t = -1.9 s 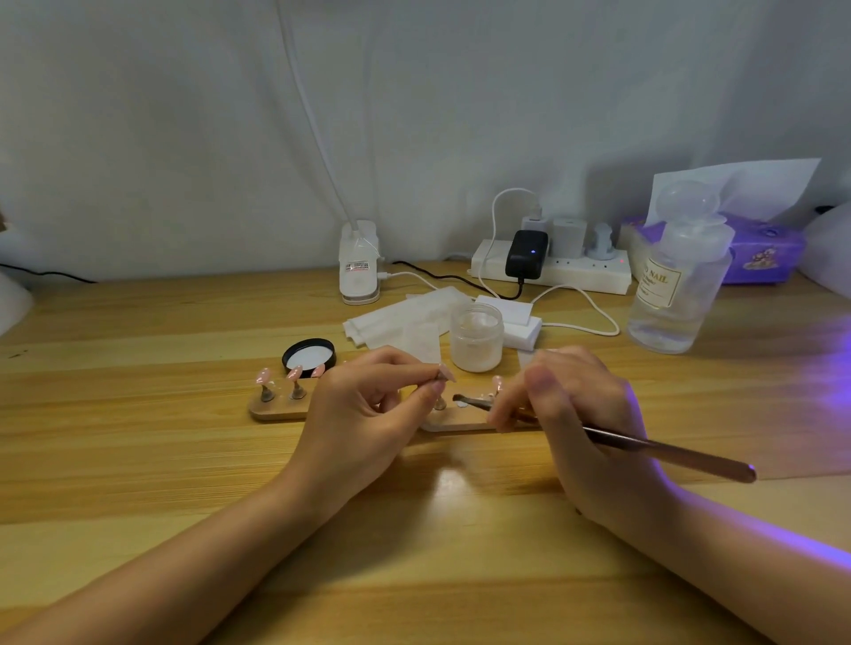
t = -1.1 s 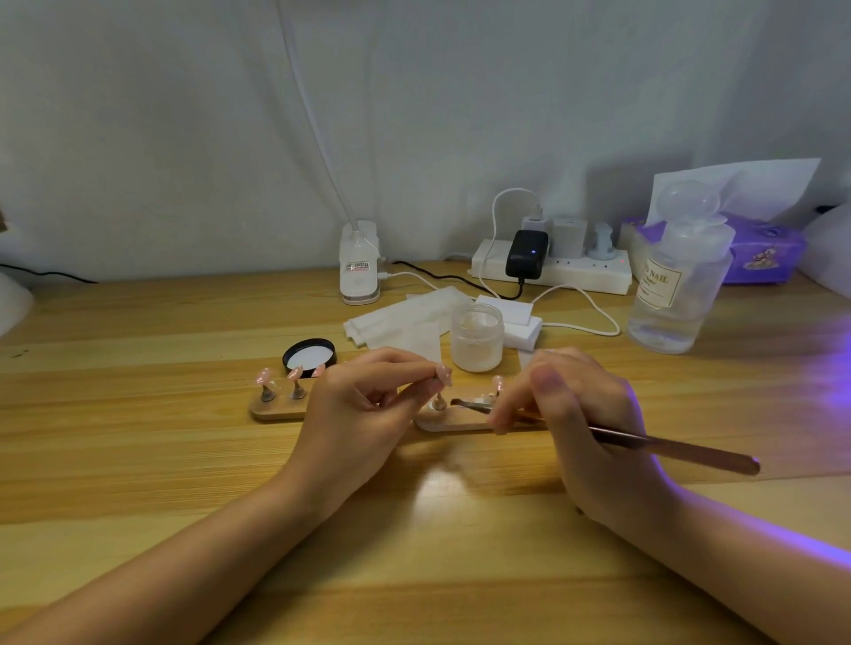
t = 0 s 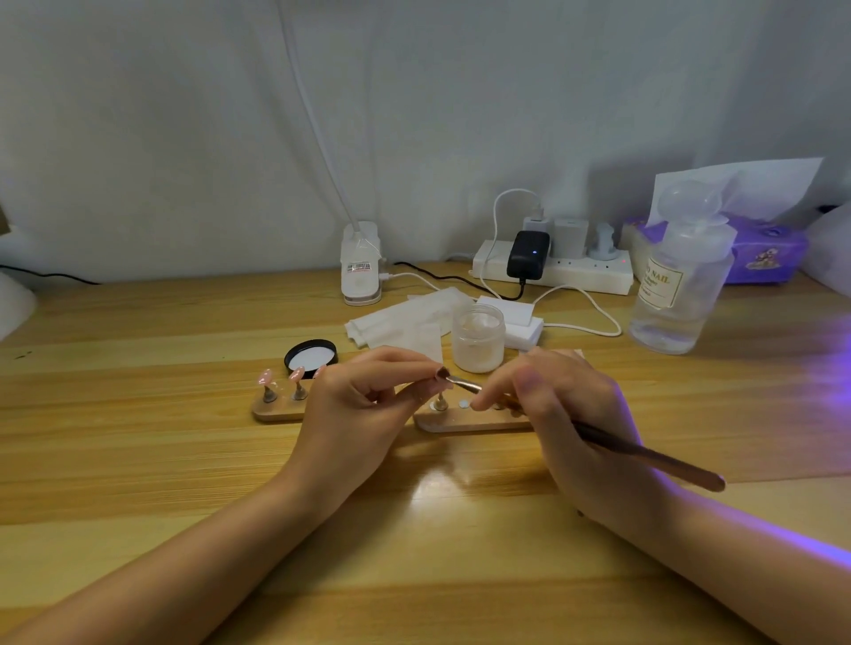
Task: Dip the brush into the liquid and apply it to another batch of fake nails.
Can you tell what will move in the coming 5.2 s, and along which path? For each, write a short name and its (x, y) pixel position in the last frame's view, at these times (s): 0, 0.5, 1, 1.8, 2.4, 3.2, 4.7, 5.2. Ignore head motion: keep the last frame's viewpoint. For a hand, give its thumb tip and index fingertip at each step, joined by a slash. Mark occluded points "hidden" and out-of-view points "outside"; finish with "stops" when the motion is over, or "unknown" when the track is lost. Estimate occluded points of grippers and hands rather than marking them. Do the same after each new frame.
brown-handled nail brush: (585, 431) (582, 431) (590, 416) (591, 407) (595, 429) (598, 415) (621, 426) (634, 374)
right hand: (518, 353)/(476, 399) (518, 360)/(474, 401) (533, 347)/(487, 392) (537, 340)/(492, 383) (521, 351)/(481, 393) (535, 345)/(491, 390) (551, 349)/(503, 404) (581, 303)/(537, 337)

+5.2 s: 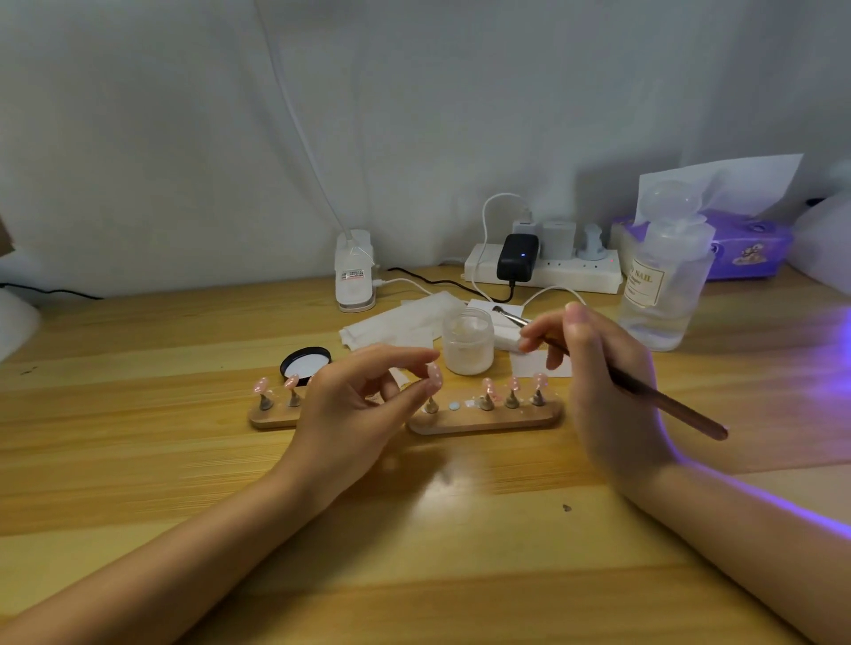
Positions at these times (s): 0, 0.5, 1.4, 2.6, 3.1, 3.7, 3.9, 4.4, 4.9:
brown-handled nail brush: (610, 372) (587, 369) (538, 410) (588, 263) (486, 277) (571, 258) (609, 253) (601, 407) (594, 411)
pink fake nail on metal stand: (433, 374) (466, 392) (451, 395) stops
pink fake nail on metal stand: (487, 394) (487, 394) (480, 396) (436, 357) (437, 358) (441, 358) (444, 357) (452, 362) (453, 363)
left hand: (441, 383)/(449, 355) (473, 397)/(471, 347) (463, 400)/(458, 336) (451, 365)/(451, 343) (456, 366)/(450, 349) (450, 370)/(454, 349) (448, 370)/(453, 346) (451, 372)/(461, 351) (452, 373)/(462, 353)
right hand: (559, 306)/(519, 339) (527, 315)/(509, 325) (469, 398)/(477, 380) (515, 238)/(504, 263) (429, 291)/(467, 300) (519, 239)/(538, 267) (548, 219)/(552, 254) (536, 337)/(496, 365) (548, 339)/(496, 367)

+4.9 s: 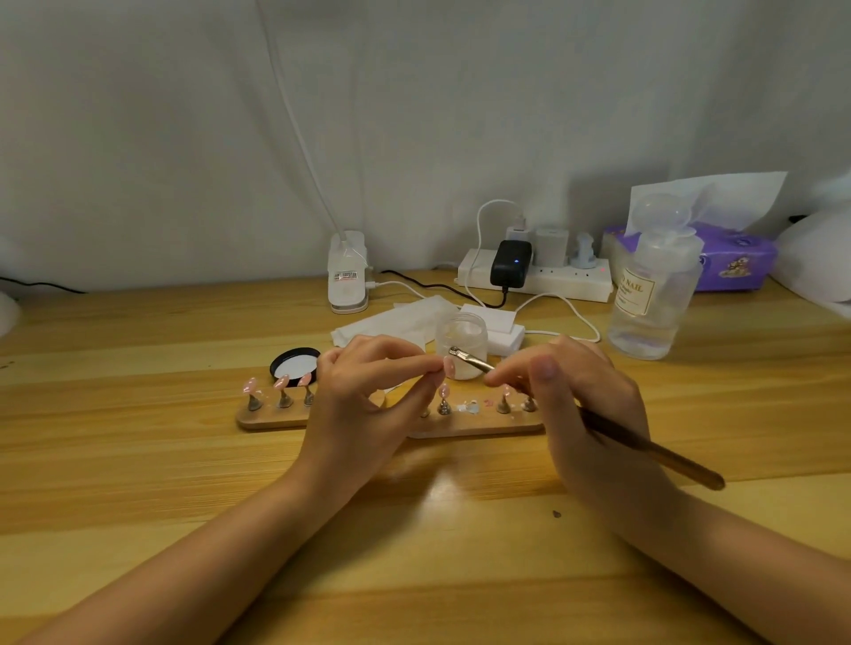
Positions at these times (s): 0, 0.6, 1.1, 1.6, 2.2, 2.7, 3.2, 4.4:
brown-handled nail brush: (586, 418) (587, 428) (597, 429) (598, 434) (577, 425) (604, 425) (605, 425) (586, 417)
right hand: (543, 345)/(490, 372) (543, 356)/(484, 397) (552, 348)/(500, 397) (548, 353)/(494, 395) (530, 354)/(482, 393) (548, 352)/(505, 402) (540, 348)/(500, 396) (529, 355)/(490, 371)

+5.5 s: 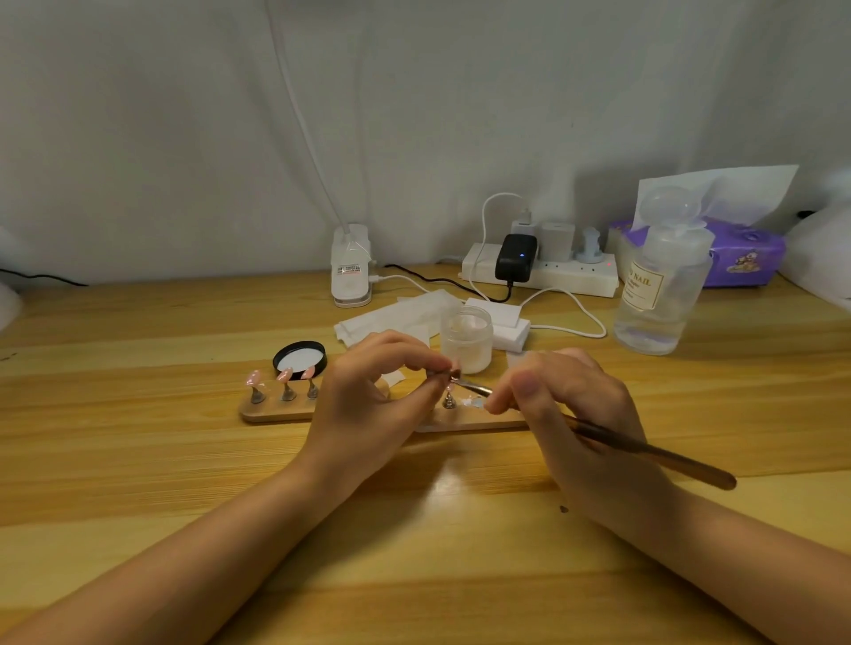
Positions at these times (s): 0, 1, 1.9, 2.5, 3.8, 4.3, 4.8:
brown-handled nail brush: (593, 431) (594, 429) (600, 426) (587, 412) (566, 425) (579, 416) (599, 416)
right hand: (525, 356)/(485, 398) (536, 350)/(499, 390) (555, 346)/(500, 384) (530, 345)/(492, 384) (493, 365)/(475, 375) (515, 350)/(482, 384) (541, 344)/(500, 393)

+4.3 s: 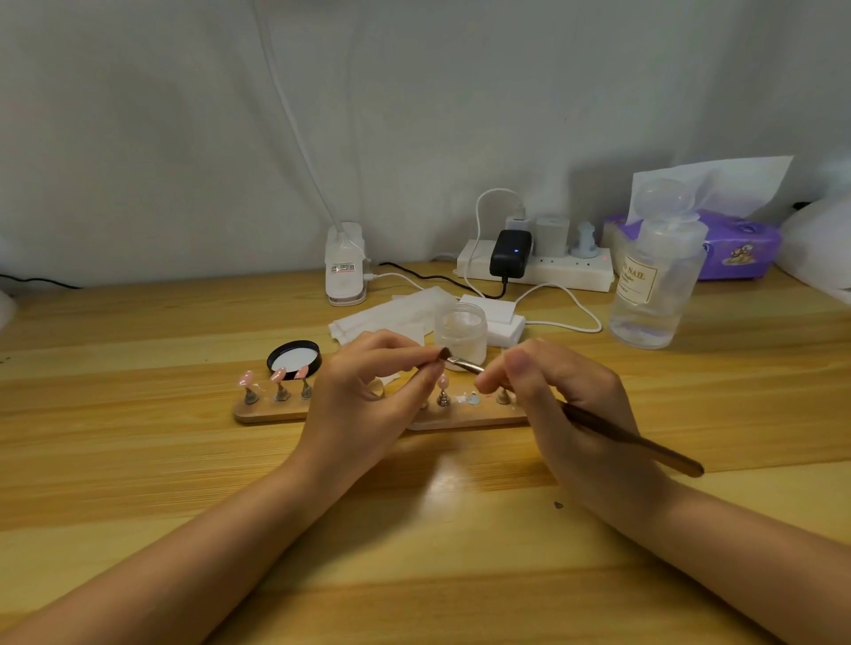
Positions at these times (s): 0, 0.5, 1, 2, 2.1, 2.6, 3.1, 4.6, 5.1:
brown-handled nail brush: (572, 412) (591, 412) (599, 411) (605, 421) (598, 410) (577, 416) (594, 417) (588, 398) (597, 420)
right hand: (506, 346)/(474, 381) (532, 339)/(492, 390) (544, 341)/(497, 396) (539, 339)/(494, 397) (544, 339)/(494, 379) (529, 338)/(479, 374) (527, 341)/(487, 394) (538, 333)/(496, 369) (535, 342)/(492, 386)

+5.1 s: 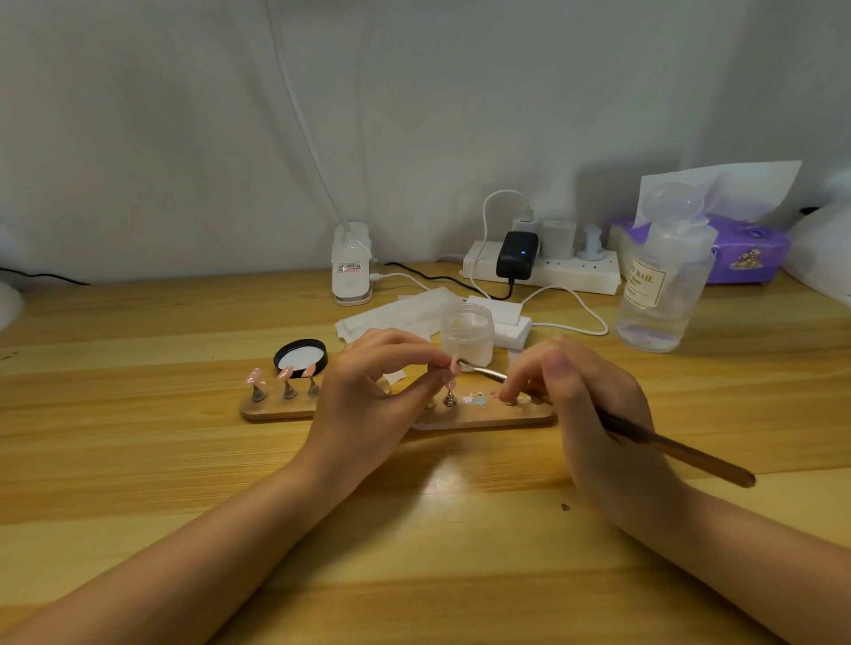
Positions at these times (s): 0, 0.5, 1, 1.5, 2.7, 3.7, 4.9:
brown-handled nail brush: (606, 422) (601, 431) (590, 432) (587, 428) (600, 404) (605, 416) (613, 413)
right hand: (545, 344)/(501, 387) (535, 346)/(494, 396) (522, 349)/(484, 392) (525, 347)/(486, 388) (544, 335)/(502, 374) (543, 336)/(498, 378) (546, 342)/(509, 397)

